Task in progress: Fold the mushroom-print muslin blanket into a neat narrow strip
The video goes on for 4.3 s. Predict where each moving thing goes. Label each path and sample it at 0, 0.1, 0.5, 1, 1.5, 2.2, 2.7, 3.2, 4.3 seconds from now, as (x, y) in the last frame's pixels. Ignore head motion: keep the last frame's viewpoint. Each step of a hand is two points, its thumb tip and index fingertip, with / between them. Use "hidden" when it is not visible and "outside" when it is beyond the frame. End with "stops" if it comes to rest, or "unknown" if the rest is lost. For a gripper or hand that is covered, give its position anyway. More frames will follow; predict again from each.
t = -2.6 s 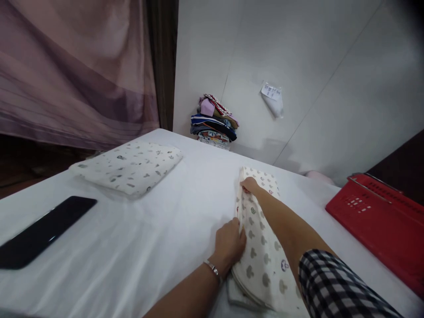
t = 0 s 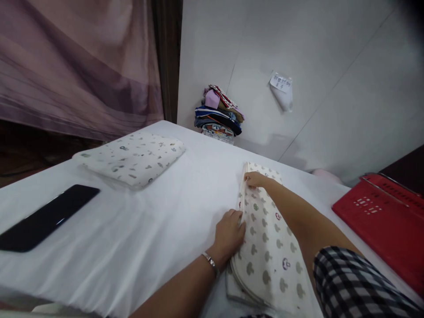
mushroom-print muslin blanket: (266, 230) (267, 230) (265, 229) (266, 229) (266, 229) (264, 227) (273, 226) (276, 229) (274, 230)
left hand: (243, 223)/(244, 217) (243, 224)/(245, 218) (243, 223)/(243, 218) (243, 222)/(243, 227) (240, 217)/(241, 215) (239, 217)/(240, 216) (236, 219)/(235, 213) (241, 228)/(235, 224) outside/(302, 285)
right hand: (251, 185)/(246, 183) (252, 185)/(248, 184) (249, 184)/(246, 183) (250, 184)/(245, 183) (251, 183)/(245, 182) (240, 196)/(237, 184) (252, 300)/(238, 273) outside/(273, 284) (280, 196)/(283, 183)

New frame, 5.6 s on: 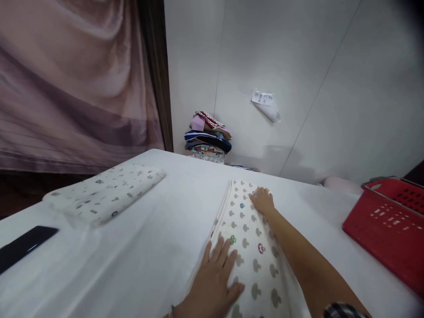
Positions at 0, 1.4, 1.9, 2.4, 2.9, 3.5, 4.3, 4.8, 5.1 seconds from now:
mushroom-print muslin blanket: (249, 238) (246, 238) (246, 238) (246, 246) (249, 273) (251, 295) (250, 286) (251, 285) (250, 281)
left hand: (238, 286)/(239, 253) (239, 286)/(238, 253) (239, 284)/(240, 252) (242, 283)/(237, 251) outside/(217, 291) outside outside outside outside
right hand: (250, 194)/(257, 188) (237, 188)/(241, 182) (251, 194)/(257, 188) (252, 238)/(252, 225) outside outside outside outside outside

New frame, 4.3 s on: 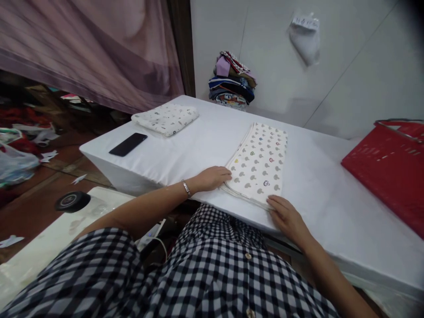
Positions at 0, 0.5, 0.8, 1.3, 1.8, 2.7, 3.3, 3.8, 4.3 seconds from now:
right hand: (273, 211)/(266, 200) (270, 203)/(262, 195) (271, 202)/(261, 193) (262, 203)/(255, 192) (261, 196)/(252, 187) (263, 204)/(250, 195) (274, 213)/(266, 198) (270, 179)/(265, 171) (254, 182)/(253, 171)

